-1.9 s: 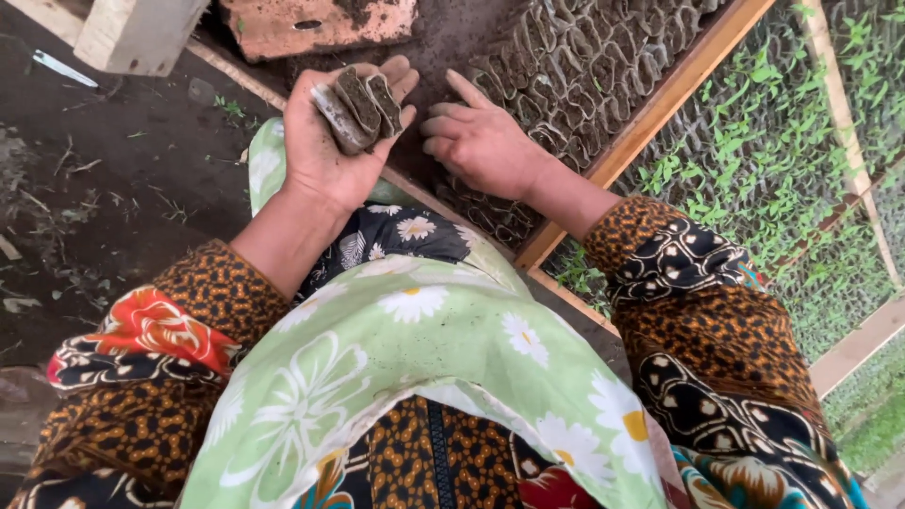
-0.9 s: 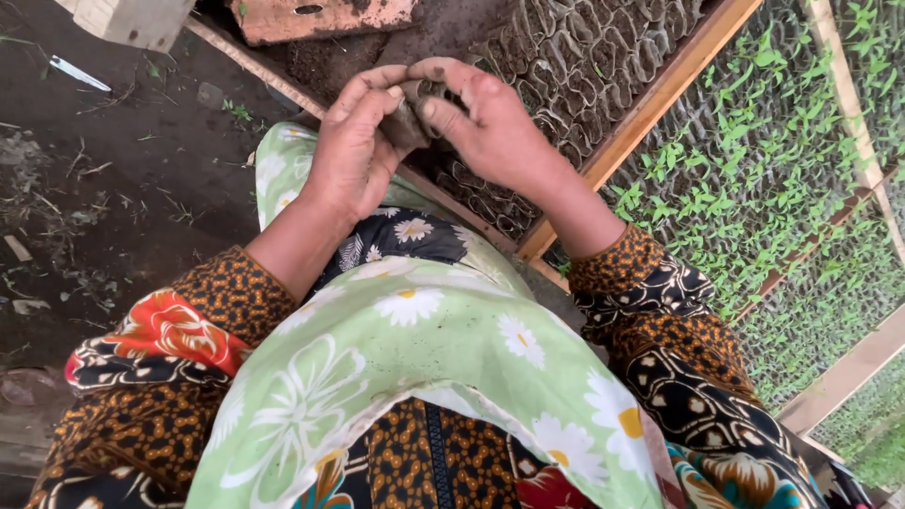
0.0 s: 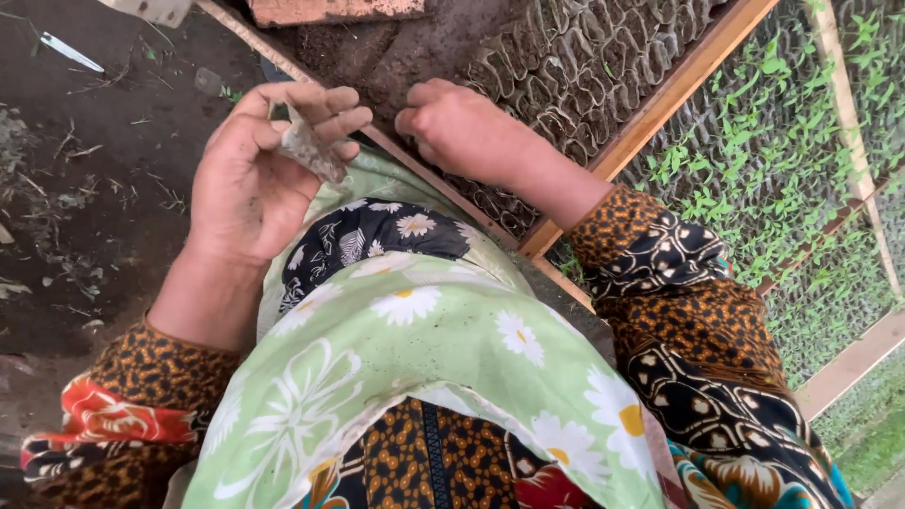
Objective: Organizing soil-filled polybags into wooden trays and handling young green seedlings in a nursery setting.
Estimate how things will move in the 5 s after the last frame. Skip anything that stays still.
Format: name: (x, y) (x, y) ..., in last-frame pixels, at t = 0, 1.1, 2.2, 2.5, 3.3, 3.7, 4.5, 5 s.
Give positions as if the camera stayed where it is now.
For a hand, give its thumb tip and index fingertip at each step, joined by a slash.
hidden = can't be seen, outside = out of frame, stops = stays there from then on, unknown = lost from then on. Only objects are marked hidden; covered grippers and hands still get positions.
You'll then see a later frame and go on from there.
soil-filled polybag: (308, 146) (382, 30) outside outside outside outside outside outside
left hand: (289, 137)/(312, 102) (370, 67)/outside outside outside outside outside outside outside
right hand: (428, 138)/(406, 137) (396, 79)/outside outside outside outside outside outside outside

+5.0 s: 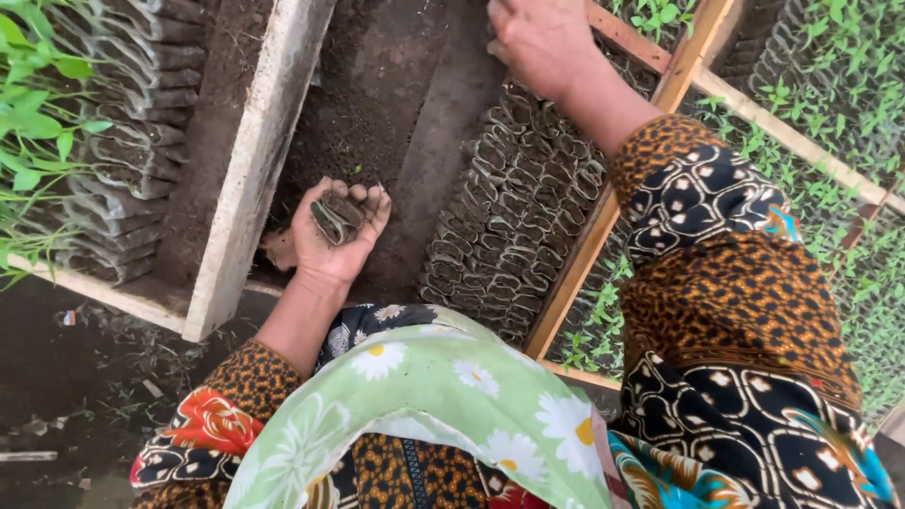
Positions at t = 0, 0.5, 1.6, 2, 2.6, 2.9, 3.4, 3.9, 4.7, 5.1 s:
soil-filled polybag: (331, 223) (353, 191) (478, 60) hidden hidden hidden hidden hidden hidden hidden
soil-filled polybag: (345, 211) (367, 174) (484, 50) hidden hidden hidden hidden hidden hidden hidden
soil-filled polybag: hidden hidden hidden (310, 69) (315, 90) (319, 101) (314, 171) (324, 171) (380, 145) (391, 159)
small bunch of soil-filled polybags: hidden hidden hidden hidden hidden hidden hidden hidden (419, 115) (420, 136)
left hand: (328, 181)/(336, 192) (340, 151)/(364, 153) (471, 85)/(465, 65) (443, 101)/(445, 80) (319, 145)/(314, 131) (301, 131)/(308, 118) (309, 134)/(317, 151) (322, 139)/(333, 122) (370, 115)/(387, 91) (380, 129)/(393, 110)

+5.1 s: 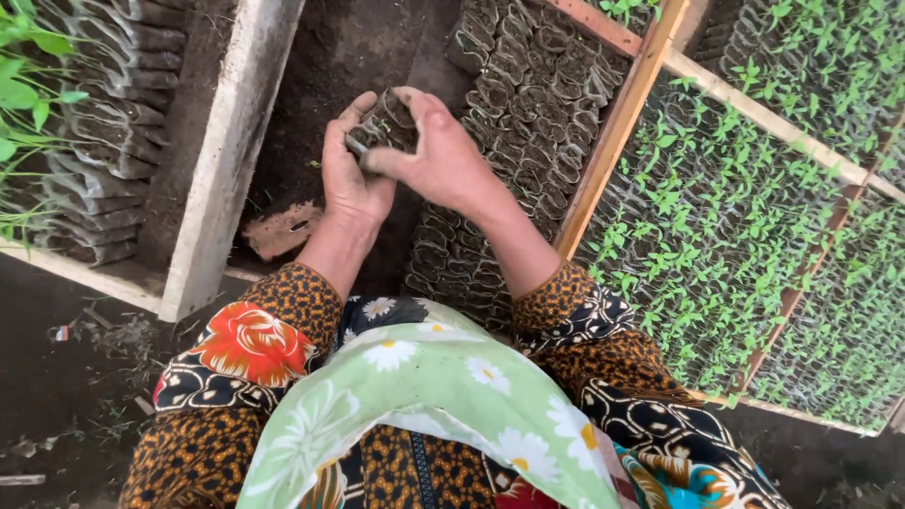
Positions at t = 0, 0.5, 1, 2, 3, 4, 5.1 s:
reddish wooden trowel: (283, 230) (283, 230) (283, 230) (283, 230) (288, 233) (345, 114) (372, 123)
soil-filled polybag: (362, 144) (430, 98) (438, 105) stops
small bunch of soil-filled polybags: (390, 122) (442, 77) (447, 77) stops
left hand: (353, 118)/(366, 101) (394, 105)/(403, 74) (429, 120)/(428, 66) (432, 119)/(424, 65) (199, 238)/(220, 229) (182, 344)/(199, 331) (70, 265)/(86, 260)
right hand: (369, 156)/(393, 91) (423, 115)/(443, 47) (450, 83)/(450, 62) (487, 114)/(486, 113) (338, 223)/(312, 191) (381, 144)/(377, 136) (372, 128)/(391, 132)

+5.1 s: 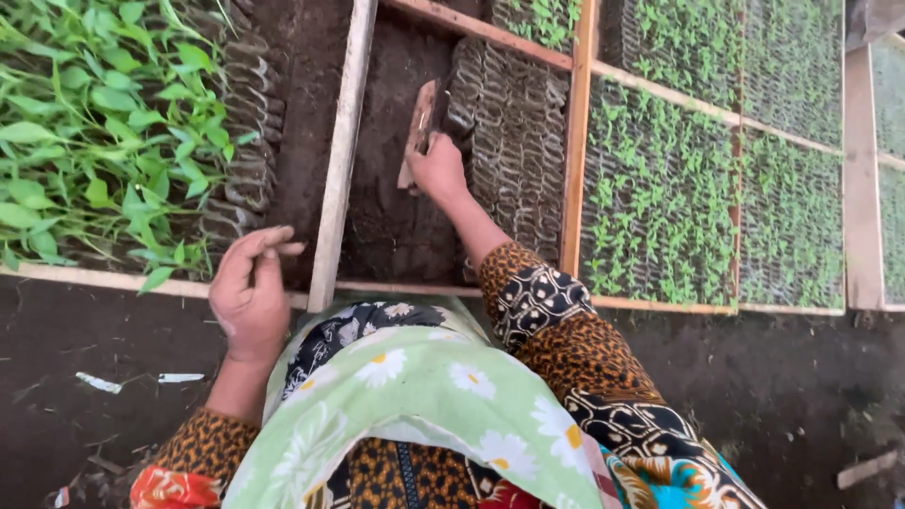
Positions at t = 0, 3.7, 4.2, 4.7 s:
reddish wooden trowel: (417, 134) (360, 200) stops
bunch of soil-filled polybags: hidden hidden (348, 39) (415, 152)
left hand: (266, 240)/(282, 231) (376, 188)/(377, 182) (379, 150)/(380, 149) (392, 142)/(402, 146)

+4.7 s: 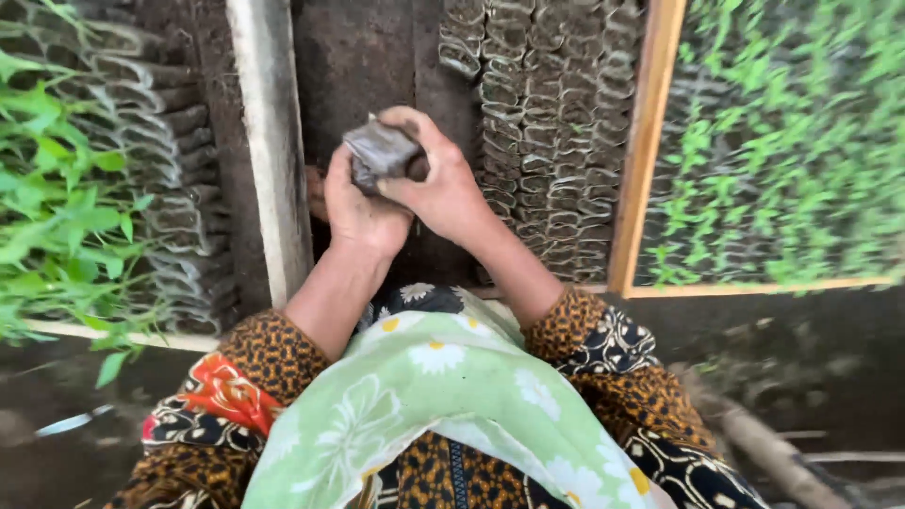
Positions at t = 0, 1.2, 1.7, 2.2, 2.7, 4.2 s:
bunch of soil-filled polybags: (382, 153) (445, 195) (454, 123) (447, 178) (425, 198) (463, 88)
left hand: (352, 138)/(373, 134) (418, 165)/(442, 150) (465, 137)/(458, 119) (381, 160)/(403, 153) (408, 159)/(416, 163) (399, 156)/(409, 140)
right hand: (381, 182)/(380, 116) (489, 214)/(487, 171) (483, 201)/(489, 150) (440, 245)/(474, 178) (411, 231)/(443, 157) (505, 29)/(499, 36)

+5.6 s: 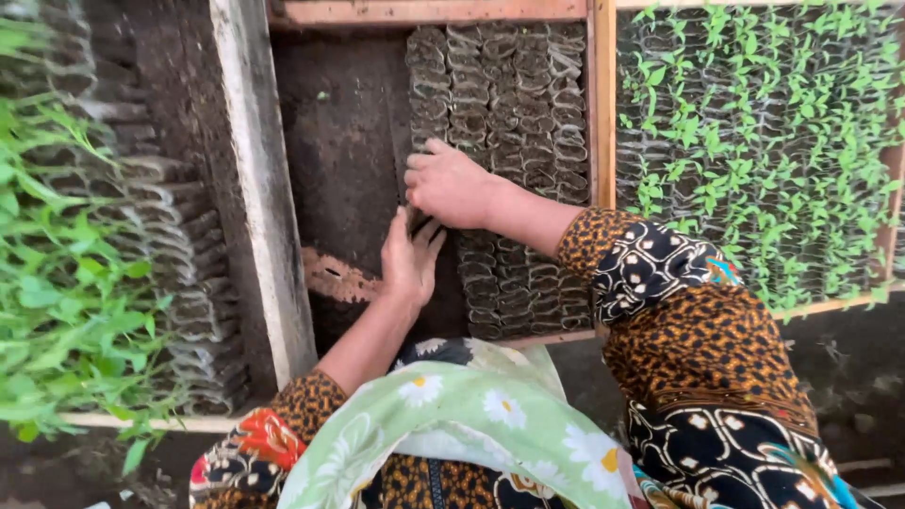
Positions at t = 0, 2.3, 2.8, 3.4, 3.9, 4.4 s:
bunch of soil-filled polybags: (421, 206) (449, 179) stops
bunch of soil-filled polybags: hidden hidden hidden (425, 177) (444, 253) (445, 248)
left hand: (400, 205)/(415, 192) (318, 184)/(321, 172) (321, 186)/(328, 174) (405, 266)/(373, 222) (436, 286)/(424, 243) (436, 283)/(422, 242)

